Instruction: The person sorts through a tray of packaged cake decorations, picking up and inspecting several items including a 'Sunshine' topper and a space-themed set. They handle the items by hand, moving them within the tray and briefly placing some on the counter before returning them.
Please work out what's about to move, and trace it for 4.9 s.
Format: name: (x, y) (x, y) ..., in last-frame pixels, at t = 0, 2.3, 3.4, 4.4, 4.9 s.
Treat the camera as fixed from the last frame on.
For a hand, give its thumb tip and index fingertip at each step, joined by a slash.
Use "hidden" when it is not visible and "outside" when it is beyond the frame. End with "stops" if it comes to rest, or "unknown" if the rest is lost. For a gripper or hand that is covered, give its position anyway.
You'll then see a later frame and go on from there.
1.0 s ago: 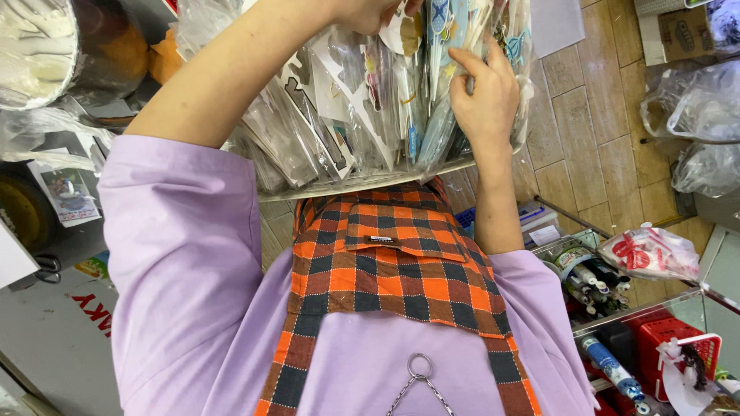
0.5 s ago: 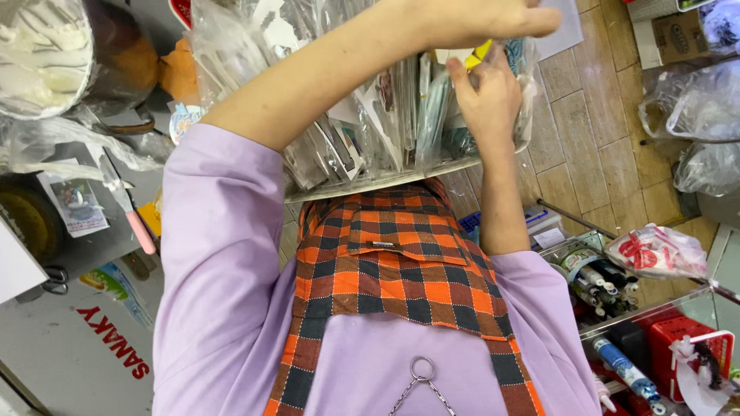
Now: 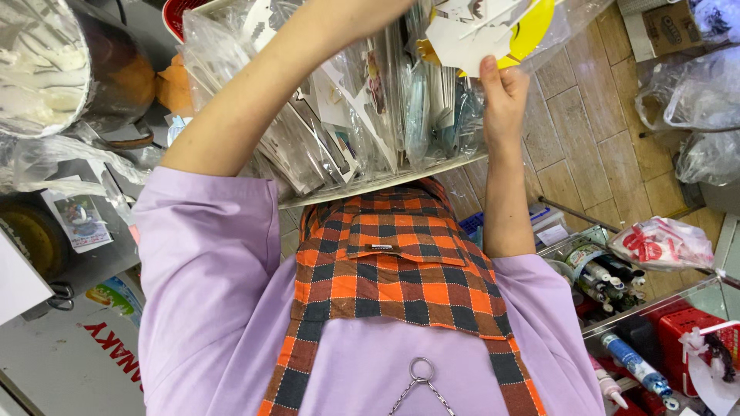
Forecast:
left hand: (435, 11)/(423, 3) (422, 101)/(420, 57) (376, 107)/(386, 87) (376, 102)/(377, 68) (374, 101)/(378, 82)

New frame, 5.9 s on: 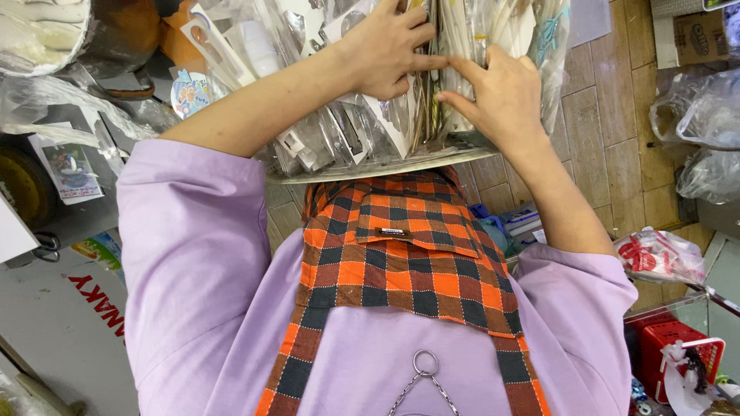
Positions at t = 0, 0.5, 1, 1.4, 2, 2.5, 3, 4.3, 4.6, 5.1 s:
space topper packet with green and blue planets: hidden hidden hidden hidden (424, 76) (379, 79) (279, 101) (395, 58) (391, 71) (417, 53)
left hand: (408, 82)/(436, 58) (403, 82)/(405, 64) (405, 101)/(391, 87) (401, 89)/(432, 68) (413, 86)/(405, 84) (350, 110)/(334, 105) (329, 167)/(330, 160) (315, 122)/(303, 121) (301, 115)/(293, 118) (306, 110)/(283, 96)
right hand: (451, 93)/(456, 61) (471, 87)/(473, 44) (471, 88)/(470, 41) (470, 88)/(469, 40) (466, 83)/(467, 34) (414, 117)/(446, 38) (445, 123)/(430, 55) (477, 53)/(469, 24) (469, 58)/(461, 34) (486, 51)/(480, 20)

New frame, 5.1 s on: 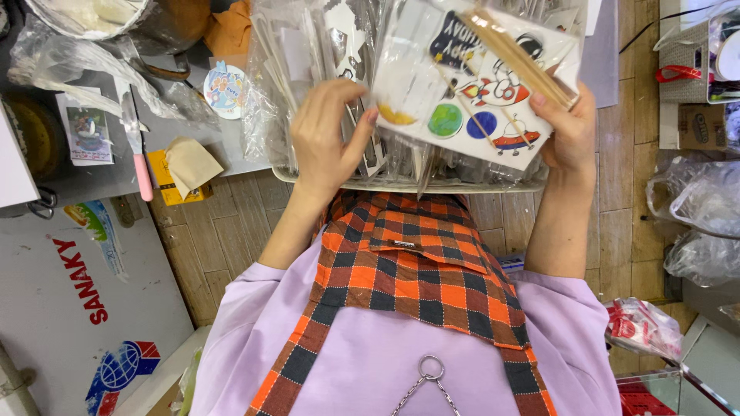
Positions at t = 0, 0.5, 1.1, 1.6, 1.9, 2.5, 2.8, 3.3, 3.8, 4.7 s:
space topper packet with green and blue planets: (476, 83) (630, 90) (619, 95) (618, 86) (597, 83) (564, 87) (617, 90) (581, 83) (571, 85) (637, 103)
space topper packet with punched-out holes: hidden hidden (424, 96) (402, 93) (409, 92) (415, 93) (440, 70) (444, 70) hidden hidden
astronaut on yellow moon cutout: hidden hidden (443, 51) (397, 37) (403, 36) (412, 36) hidden hidden hidden hidden
left hand: (375, 108)/(359, 90) (442, 141)/(435, 107) (400, 113)/(396, 87) (353, 107)/(362, 89) (379, 117)/(367, 91) (388, 116)/(378, 89) (449, 144)/(456, 85) (455, 138)/(466, 83) (428, 126)/(431, 69) (427, 131)/(423, 69)
right hand: (541, 95)/(539, 69) (689, 126)/(730, 100) (680, 127)/outside (684, 111)/(734, 75) (663, 107)/(711, 62) (637, 106)/(652, 75) (670, 117)/(716, 96) (615, 108)/(673, 73) (643, 92)/(673, 61) (697, 133)/outside

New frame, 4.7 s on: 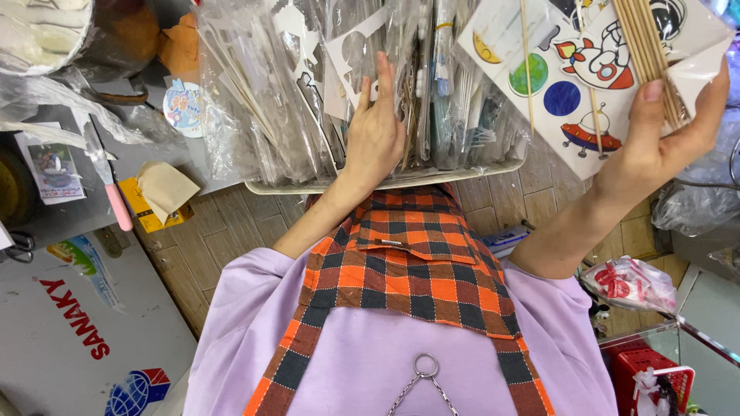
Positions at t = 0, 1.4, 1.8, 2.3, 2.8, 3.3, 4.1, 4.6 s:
space topper packet with green and blue planets: (592, 67) (435, 58) (421, 48) hidden hidden hidden hidden hidden
space topper packet with punched-out holes: hidden (366, 80) (364, 76) (368, 55) (256, 157) (108, 257) (133, 258) (121, 258)
astronaut on yellow moon cutout: hidden (347, 19) (347, 15) (314, 47) (232, 186) (93, 278) (105, 277) (39, 335)
left hand: (392, 123)/(375, 61) (324, 99)/(304, 52) (334, 100)/(325, 87) (330, 157)/(295, 123) (159, 230)/(144, 203) outside (61, 307)/(31, 298) (38, 352)/(36, 338)
right hand: (654, 89)/(711, 54) (440, 104)/(443, 88) (411, 112)/(418, 87) (428, 82)/(422, 51) (349, 122)/(351, 105) (223, 213)/(224, 181) (209, 245)/(214, 214) (205, 207)/(201, 181)

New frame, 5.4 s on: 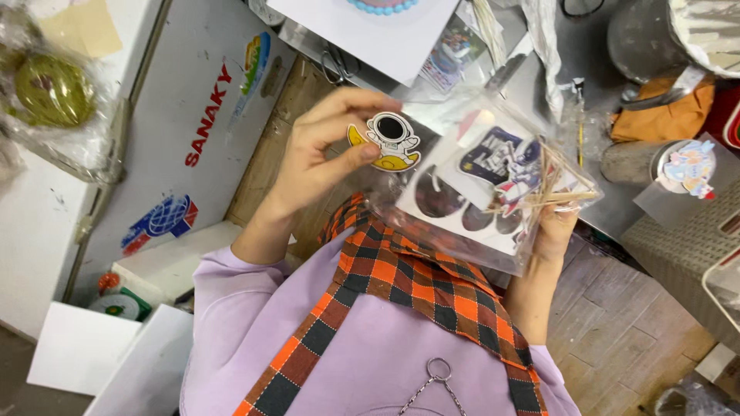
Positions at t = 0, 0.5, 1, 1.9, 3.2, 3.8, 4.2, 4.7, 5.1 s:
space topper packet with punched-out holes: (491, 185) (541, 177) (516, 176) (503, 172) outside outside outside hidden hidden
astronaut on yellow moon cutout: (385, 142) hidden hidden outside hidden hidden hidden hidden hidden
left hand: (374, 147)/(377, 141) outside outside outside outside (726, 285)/outside (712, 293)/outside (666, 271)/(687, 279) (674, 266)/(695, 277)
right hand: (548, 204)/(553, 187) (531, 186)/(539, 172) (520, 178)/(532, 163) (534, 209)/(551, 192) (689, 343)/(713, 330) outside (718, 328)/outside (719, 302)/outside (736, 319)/outside

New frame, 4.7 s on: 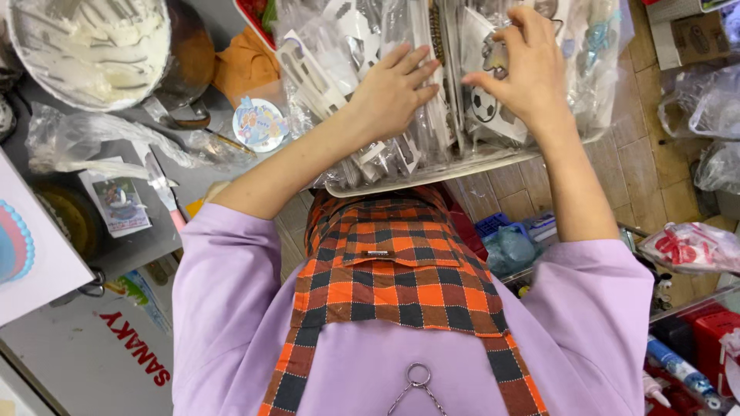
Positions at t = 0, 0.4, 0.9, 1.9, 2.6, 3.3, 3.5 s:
left hand: (414, 107)/(436, 84) (407, 102)/(431, 81) (410, 99)/(440, 77) (413, 99)/(426, 80) (408, 97)/(415, 83) (410, 101)/(423, 80) (417, 87)/(413, 60)
right hand: (463, 77)/(499, 39) (497, 61)/(494, 23) (485, 66)/(474, 36) (446, 85)/(469, 34) (493, 52)/(481, 6) (479, 55)/(484, 1) (492, 53)/(478, 7)

